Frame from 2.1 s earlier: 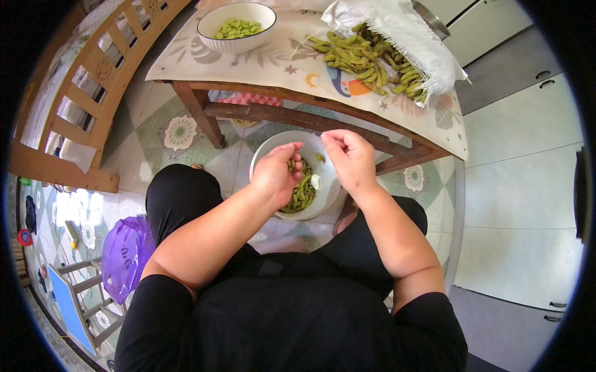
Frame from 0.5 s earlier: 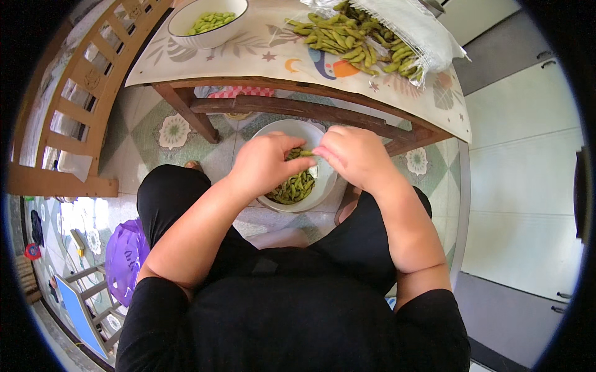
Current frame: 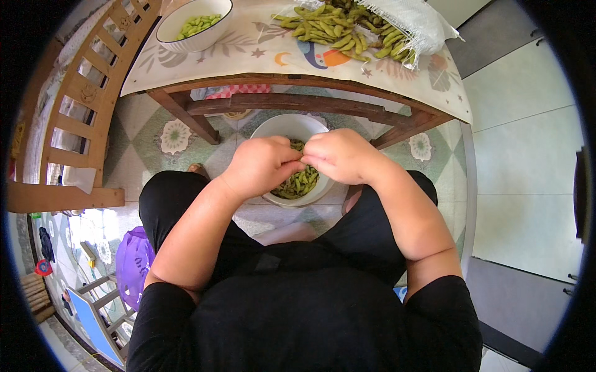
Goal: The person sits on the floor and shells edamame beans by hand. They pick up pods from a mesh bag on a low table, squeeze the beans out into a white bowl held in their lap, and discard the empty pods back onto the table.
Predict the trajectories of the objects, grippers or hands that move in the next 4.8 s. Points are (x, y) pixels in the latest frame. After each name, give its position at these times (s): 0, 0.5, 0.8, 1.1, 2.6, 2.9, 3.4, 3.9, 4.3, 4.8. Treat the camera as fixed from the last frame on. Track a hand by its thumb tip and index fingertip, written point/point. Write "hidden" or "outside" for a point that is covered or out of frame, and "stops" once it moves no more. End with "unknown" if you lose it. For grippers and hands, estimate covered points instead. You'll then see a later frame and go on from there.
green edamame pod: (304, 156) (257, 105) (286, 121) (294, 127) (289, 130) (294, 137) (292, 136) (292, 125) (296, 123) (291, 134)
left hand: (301, 165)/(296, 161) (262, 110)/(272, 112) (288, 127)/(296, 125) (291, 130)/(303, 126) (290, 134)/(294, 131) (281, 127)/(288, 128) (279, 126)/(286, 133) (284, 130)/(288, 127) (285, 125)/(289, 126) (285, 130)/(290, 137)
right hand: (308, 159)/(315, 155) (296, 149)/(297, 148) (295, 144)/(293, 137) (298, 135)/(296, 139) (298, 139)/(292, 144) (300, 133)/(294, 143) (296, 131)/(294, 145) (299, 131)/(298, 136) (303, 128)/(301, 133) (295, 149)/(297, 155)

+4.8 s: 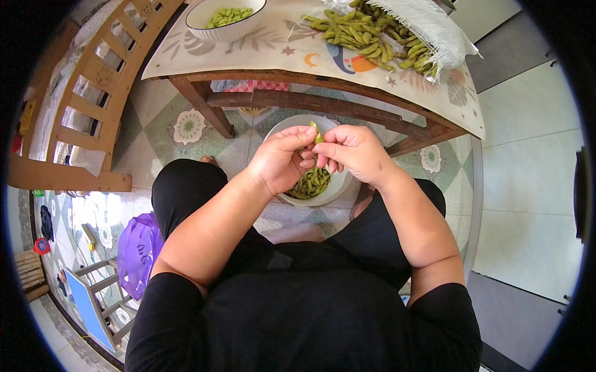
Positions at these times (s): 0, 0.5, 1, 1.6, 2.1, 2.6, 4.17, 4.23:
left hand: (311, 130)/(315, 137) (315, 132)/(318, 138) (313, 130)/(319, 134) (309, 128)/(313, 138) (309, 126)/(318, 129) (308, 131)/(317, 134) (320, 26)/(321, 23) (315, 29)/(314, 23)
right hand: (319, 149)/(320, 155) (324, 152)/(332, 154) (323, 142)/(322, 156) (322, 138)/(318, 150) (322, 132)/(321, 144) (322, 136)/(329, 140) (335, 141)/(339, 143) (335, 142)/(338, 143)

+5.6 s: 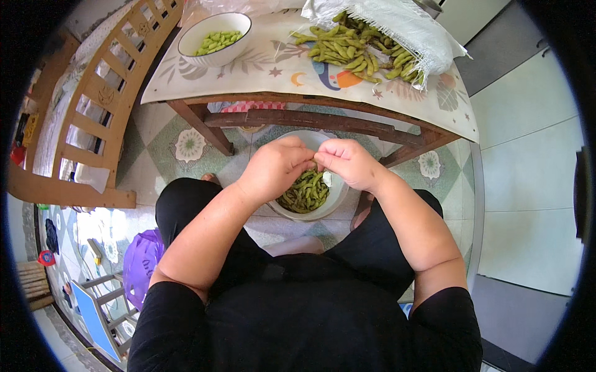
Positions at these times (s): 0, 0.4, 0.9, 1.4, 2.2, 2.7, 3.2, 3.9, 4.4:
green edamame pod: (314, 160) (315, 154) (312, 154) (310, 154) (306, 136) (314, 142) (314, 142) (315, 143) hidden
left hand: (307, 168)/(312, 159) (306, 161)/(313, 149) (298, 161)/(304, 152) (299, 162)/(308, 152) (302, 135)/(314, 130) (308, 148)/(309, 144) (308, 145)/(313, 139) (313, 151)/(315, 136) (274, 125)/(279, 123)
right hand: (315, 158)/(320, 168) (321, 146)/(324, 161) (320, 162)/(325, 158) (311, 158)/(316, 159) (314, 153)/(316, 158) (320, 147)/(316, 157) (321, 146)/(316, 155) (319, 145)/(320, 154) (319, 155)/(329, 154)

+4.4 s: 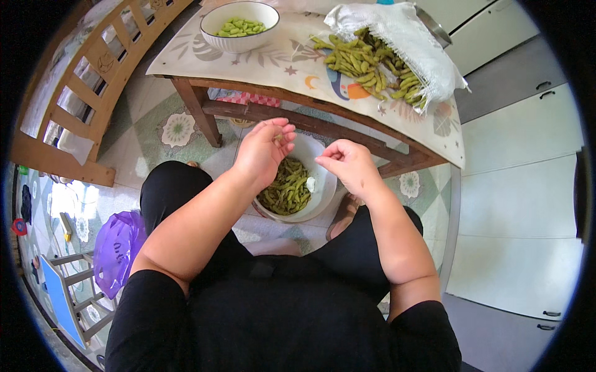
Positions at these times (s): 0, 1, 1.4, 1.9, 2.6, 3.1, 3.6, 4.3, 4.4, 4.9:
green edamame pod: hidden (316, 107) (312, 173) (313, 146) (313, 141) (319, 152) (315, 152) (320, 149) (320, 148) hidden
left hand: (279, 123)/(283, 122) (302, 134)/(301, 120) (305, 179)/(302, 173) (314, 152)/(311, 158) (310, 140)/(323, 137) (316, 151)/(320, 152) (313, 146)/(314, 151) (318, 157)/(323, 144) (318, 155)/(321, 143) (278, 124)/(284, 127)
right hand: (318, 159)/(327, 160) (329, 112)/(328, 107) (321, 178)/(327, 177) (325, 153)/(317, 160) (320, 152)/(312, 160) (324, 153)/(317, 165) (321, 154)/(310, 166) (324, 153)/(316, 163) (323, 154)/(316, 164) (321, 153)/(325, 160)

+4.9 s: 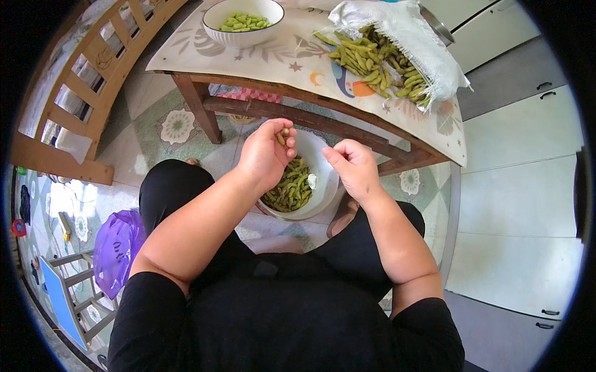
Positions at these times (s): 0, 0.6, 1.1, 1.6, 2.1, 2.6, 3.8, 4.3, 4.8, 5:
long green edamame pod: (325, 38) (328, 40) (320, 128) (323, 164) (321, 161) (305, 125) (318, 165) (323, 166) (330, 165) (332, 165)
handful of shelled green beans: (282, 136) hidden hidden hidden hidden hidden hidden hidden (298, 149) (297, 149)
left hand: (283, 122)/(289, 125) (307, 116)/(312, 132) (310, 140)/(311, 123) (313, 171)/(313, 166) (310, 167)/(314, 161) (304, 134)/(308, 131) (320, 153)/(320, 148) (311, 146)/(317, 148) (318, 149)/(323, 148) (321, 152)/(326, 147)
right hand: (326, 151)/(330, 158) (345, 48)/(347, 48) (336, 135)/(342, 134) (330, 172)/(335, 170) (324, 164)/(320, 165) (321, 162)/(317, 168) (321, 165)/(314, 168) (328, 156)/(319, 164) (332, 153)/(325, 162) (335, 152)/(326, 162)

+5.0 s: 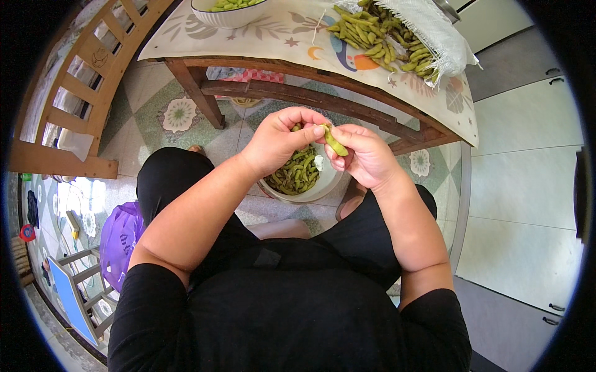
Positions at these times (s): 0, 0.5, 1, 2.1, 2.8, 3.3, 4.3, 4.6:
long green edamame pod: (334, 141) (323, 129) (320, 121) (316, 131) (321, 118) (324, 119) (328, 115) (324, 114)
left hand: (322, 129)/(328, 123) (294, 106)/(304, 105) (319, 127)/(317, 126) (312, 129)/(316, 133) (315, 124)/(319, 123) (322, 130)/(322, 134) (318, 124)/(319, 133) (317, 120)/(316, 131)
right hand: (338, 128)/(328, 139) (332, 130)/(323, 129) (330, 135)/(326, 140) (313, 148)/(316, 147) (328, 130)/(323, 133) (332, 133)/(327, 144) (328, 132)/(321, 146) (328, 127)/(314, 143)

